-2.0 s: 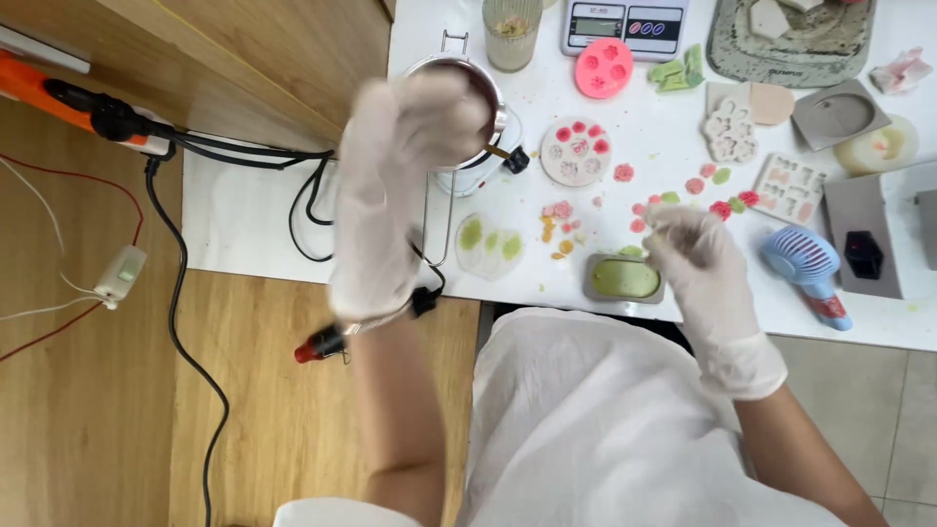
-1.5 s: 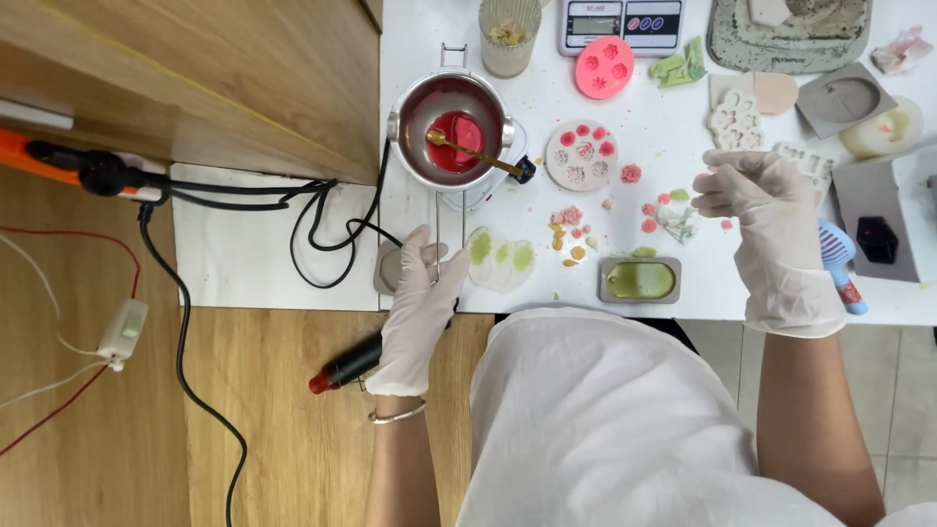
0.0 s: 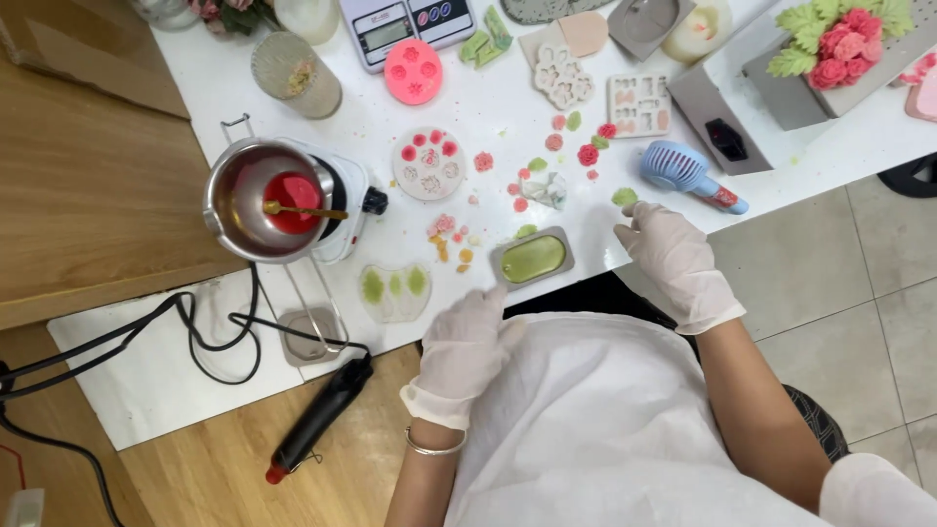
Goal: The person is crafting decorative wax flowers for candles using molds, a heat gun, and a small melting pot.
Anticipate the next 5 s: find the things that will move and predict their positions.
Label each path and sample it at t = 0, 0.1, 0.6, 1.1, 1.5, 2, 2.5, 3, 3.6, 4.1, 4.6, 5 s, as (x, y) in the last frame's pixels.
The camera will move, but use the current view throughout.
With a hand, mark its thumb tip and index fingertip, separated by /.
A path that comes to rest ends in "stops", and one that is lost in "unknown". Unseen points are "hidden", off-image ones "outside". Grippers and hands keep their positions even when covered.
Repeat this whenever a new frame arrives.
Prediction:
small green wax leaf: (599, 142) (599, 142) (599, 142) (599, 142) (599, 142) (599, 142) (599, 142) (599, 142) (695, 145) (795, 147) (788, 134) (784, 130)
left hand: (519, 316)/(501, 279) (535, 334)/(512, 310) (677, 215)/(631, 173) (817, 162)/(745, 129) (799, 142)/(773, 124) (775, 134)/(761, 128) (781, 148)/(766, 140) (606, 227)/(579, 216) (609, 155)/(596, 148) (789, 162)/(779, 159) (779, 151)/(773, 147) (773, 148)/(765, 143)
right hand: (615, 233)/(629, 219) (619, 227)/(632, 212) (893, 222)/(841, 229) outside/(930, 77) (916, 99)/(875, 101) (907, 106)/(868, 101) outside/(917, 102) (774, 230)/(757, 210) (770, 254)/(762, 220) (840, 183)/(818, 171) (861, 164)/(840, 153) (859, 165)/(835, 151)

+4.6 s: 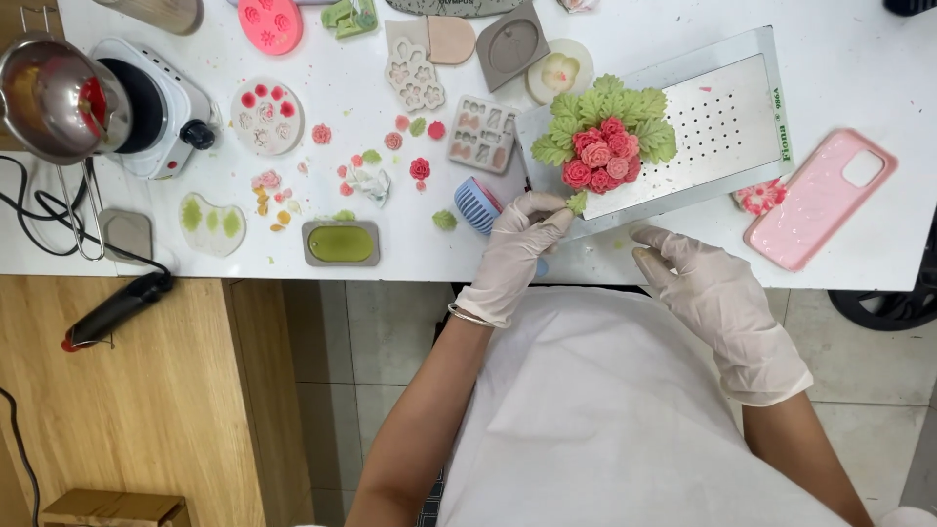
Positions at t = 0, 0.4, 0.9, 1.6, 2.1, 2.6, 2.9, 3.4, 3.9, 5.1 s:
small green wax leaf: (577, 202) (578, 196) (585, 196) (585, 194) (585, 195) (439, 199) (436, 207) (432, 221) stops
bunch of red and pink wax roses: (602, 155) (602, 155) (602, 155) (602, 155) (602, 155) (602, 155) (602, 155) (602, 155) (633, 179) (636, 180)
left hand: (564, 217)/(563, 211) (563, 212)/(562, 204) (571, 210)/(572, 199) (574, 211)/(573, 198) (573, 214)/(571, 203) (430, 212)/(434, 207) (424, 203)/(424, 202) (526, 234)/(500, 153) (596, 172)/(631, 122) (602, 190)/(622, 155)
right hand: (639, 256)/(638, 238) (636, 257)/(635, 235) (632, 261)/(632, 235) (637, 245)/(638, 232) (637, 244)/(639, 232) (649, 232)/(647, 217) (648, 224)/(648, 206) (612, 234)/(684, 169) (608, 222)/(663, 134) (620, 211)/(626, 149)

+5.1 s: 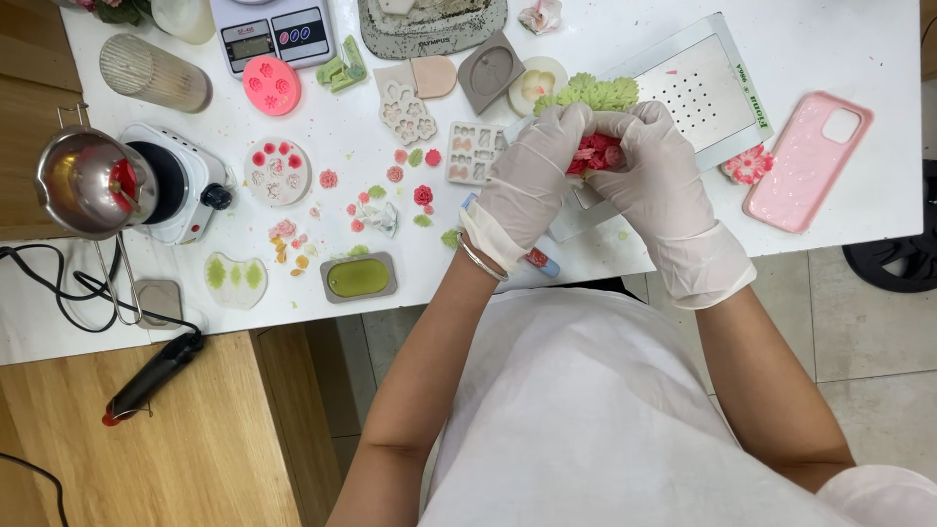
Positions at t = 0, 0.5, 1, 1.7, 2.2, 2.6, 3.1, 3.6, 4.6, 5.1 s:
bunch of red and pink wax roses: (597, 151) (594, 150) (594, 143) (692, 113) (685, 121) (685, 124) (691, 102) stops
small pink wax flower: hidden hidden hidden hidden hidden hidden hidden hidden (668, 159) (693, 155)
left hand: (568, 165)/(579, 127) (589, 166)/(591, 133) (589, 158)/(597, 125) (681, 130)/(711, 85) (645, 148)/(678, 92) (649, 145)/(682, 81) (681, 81)/(698, 25) (515, 238)/(506, 225) (513, 213)/(511, 185) (577, 217)/(579, 191)
right hand: (588, 182)/(582, 123) (588, 166)/(588, 124) (577, 161)/(593, 118) (670, 132)/(685, 96) (683, 160)/(701, 91) (687, 172)/(717, 98) (727, 166)/(768, 115) (566, 271)/(542, 241) (683, 160)/(675, 160) (702, 150)/(698, 152)

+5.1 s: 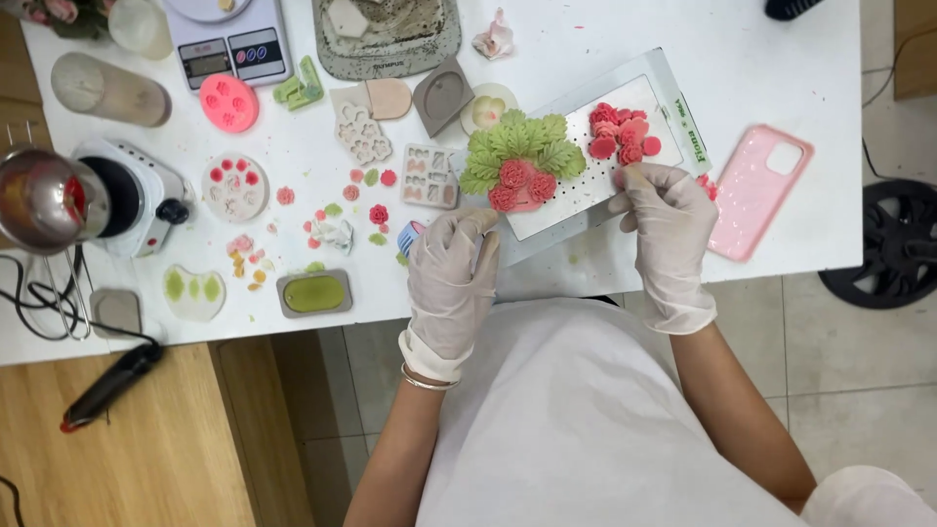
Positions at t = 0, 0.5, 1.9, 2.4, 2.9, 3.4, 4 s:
small pink wax flower: (621, 177) (619, 172) (595, 173) stops
left hand: (496, 239)/(493, 216) (442, 268)/(436, 251) (529, 211)/(525, 159) (521, 205)/(517, 162) (521, 215)/(506, 168) (518, 209)/(500, 171) (521, 213)/(516, 180)
right hand: (630, 172)/(628, 173) (646, 161)/(645, 167) (572, 215)/(567, 210) (551, 219)/(554, 203) (533, 219)/(520, 183) (558, 199)/(561, 165) (546, 194)/(537, 169)

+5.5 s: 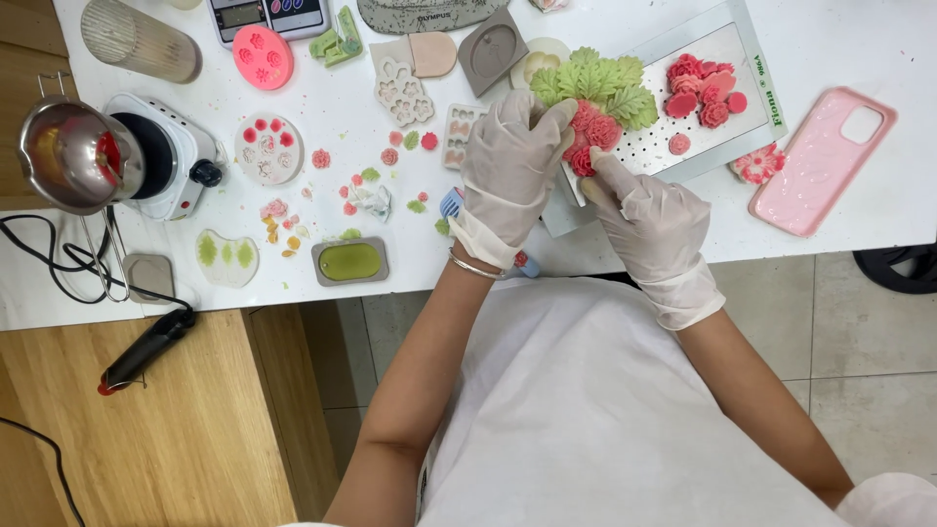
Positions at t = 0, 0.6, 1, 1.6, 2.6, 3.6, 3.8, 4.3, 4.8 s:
small red wax rose: hidden hidden hidden (437, 134) (593, 221) (667, 206) (615, 244) (607, 209) (631, 141)
large red wax rose: (583, 160) (589, 165) (602, 163) stops
coral pink wax rose: (603, 133) (603, 133) (603, 133) (603, 133) (603, 133) (636, 134) (544, 149) (553, 159) (554, 163)
left hand: (568, 134)/(571, 103) (521, 210)/(520, 183) (409, 224)/(398, 203) (430, 141)/(433, 122) (553, 211)/(552, 177) (639, 152)/(620, 134) (540, 152)/(534, 145) (545, 166)/(541, 161) (542, 167)/(538, 160)
right hand: (588, 176)/(599, 164) (596, 178)/(602, 156) (614, 198)/(616, 167) (557, 237)/(560, 214) (585, 236)/(605, 208) (650, 216)/(667, 180) (607, 251)/(616, 219) (600, 219)/(613, 184) (620, 159)/(636, 123)

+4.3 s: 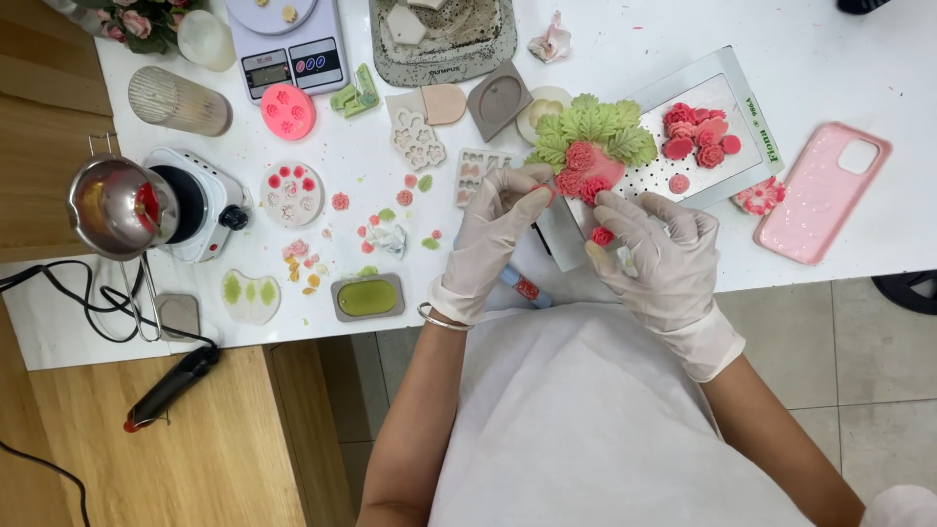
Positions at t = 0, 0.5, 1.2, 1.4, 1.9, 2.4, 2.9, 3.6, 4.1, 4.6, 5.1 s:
small red wax rose: (600, 236) (619, 172) (601, 157) (600, 156) (623, 148) (647, 215) (644, 213) stops
coral pink wax rose: (548, 190) (549, 194) (554, 193) (558, 189) (569, 167) hidden hidden hidden hidden hidden hidden
left hand: (540, 197)/(537, 192) (537, 198)/(534, 191) (550, 206)/(555, 182) (555, 201)/(556, 171) (563, 171)/(571, 143) (597, 151)/(614, 138) (601, 162)/(597, 142) (599, 208)/(585, 156) (607, 200)/(589, 150) (477, 282)/(474, 264) (500, 251)/(491, 216)
right hand: (595, 244)/(604, 212) (611, 188)/(623, 156) (630, 163)/(627, 128) (620, 181)/(612, 138) (627, 164)/(629, 136) (647, 231)/(652, 201) (639, 233)/(646, 190) (618, 180)/(608, 149) (643, 187)/(634, 162) (621, 228)/(612, 216) (629, 218)/(624, 207)

